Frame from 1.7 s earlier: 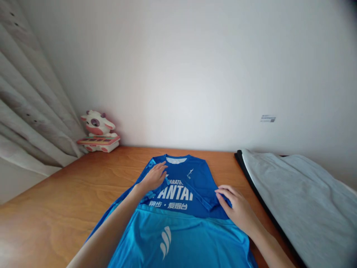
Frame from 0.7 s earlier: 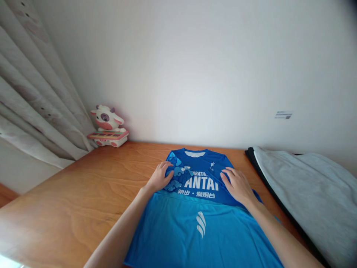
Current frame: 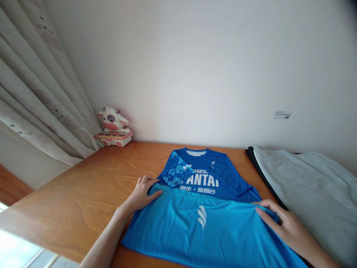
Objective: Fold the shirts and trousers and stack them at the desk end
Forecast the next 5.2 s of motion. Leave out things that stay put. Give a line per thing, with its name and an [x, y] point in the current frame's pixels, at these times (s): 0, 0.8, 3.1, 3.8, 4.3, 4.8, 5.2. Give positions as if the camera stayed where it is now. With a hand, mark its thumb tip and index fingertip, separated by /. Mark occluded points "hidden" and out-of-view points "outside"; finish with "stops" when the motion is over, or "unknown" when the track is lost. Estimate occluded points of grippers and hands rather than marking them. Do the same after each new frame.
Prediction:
blue marathon T-shirt: [201, 203] [201, 203] hidden [205, 217] [203, 208] [200, 190] [201, 189]
left hand: [160, 190]/[160, 181] [154, 200]/[156, 199] unknown
right hand: [257, 210]/[257, 210] [265, 210]/[256, 203] unknown

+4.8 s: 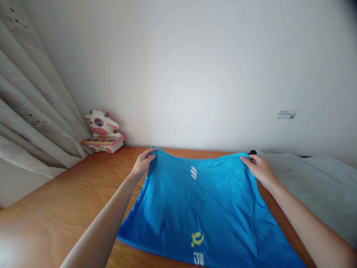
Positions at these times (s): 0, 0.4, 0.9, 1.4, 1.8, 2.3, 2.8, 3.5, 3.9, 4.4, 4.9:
blue marathon T-shirt: [198, 205] [200, 201] [198, 202] [199, 224] [198, 219] [199, 220] [196, 223] [208, 226] [254, 231] outside outside
left hand: [157, 155]/[157, 150] [161, 161]/[162, 153] [161, 227]/[167, 203] [191, 199]/[190, 184] [181, 180]/[176, 171] [165, 178]/[162, 171] [163, 176]/[162, 173] [183, 170]/[184, 170] [214, 155]/[209, 156] outside outside
right hand: [241, 157]/[240, 160] [237, 157]/[239, 160] [246, 229]/[241, 204] [208, 199]/[205, 187] [212, 182]/[217, 173] [227, 180]/[230, 173] [229, 181]/[230, 177] [268, 225]/[261, 220] outside/[326, 260] outside outside

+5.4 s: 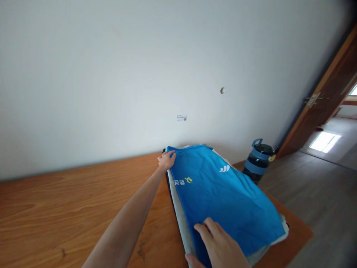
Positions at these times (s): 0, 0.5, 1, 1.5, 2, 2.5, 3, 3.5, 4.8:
blue marathon T-shirt: [220, 197] [217, 201] [217, 194] [210, 208] [140, 196] stops
left hand: [175, 154]/[175, 152] [174, 154]/[172, 151] [201, 178]/[197, 168] [227, 251]/[222, 216] [118, 261]/[132, 234] [42, 236]/[57, 219] [50, 235]/[63, 219] stops

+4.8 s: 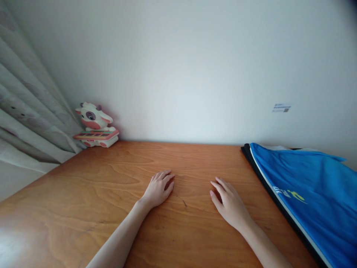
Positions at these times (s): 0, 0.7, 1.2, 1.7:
blue marathon T-shirt: [315, 197] outside outside [144, 212]
left hand: [172, 183]/[175, 176] [176, 184]/[180, 184] [176, 185]/[180, 183] [173, 184]/[177, 181]
right hand: [213, 191]/[210, 183] [272, 187]/[277, 187] [291, 165]/[293, 174] [205, 178]/[206, 175]

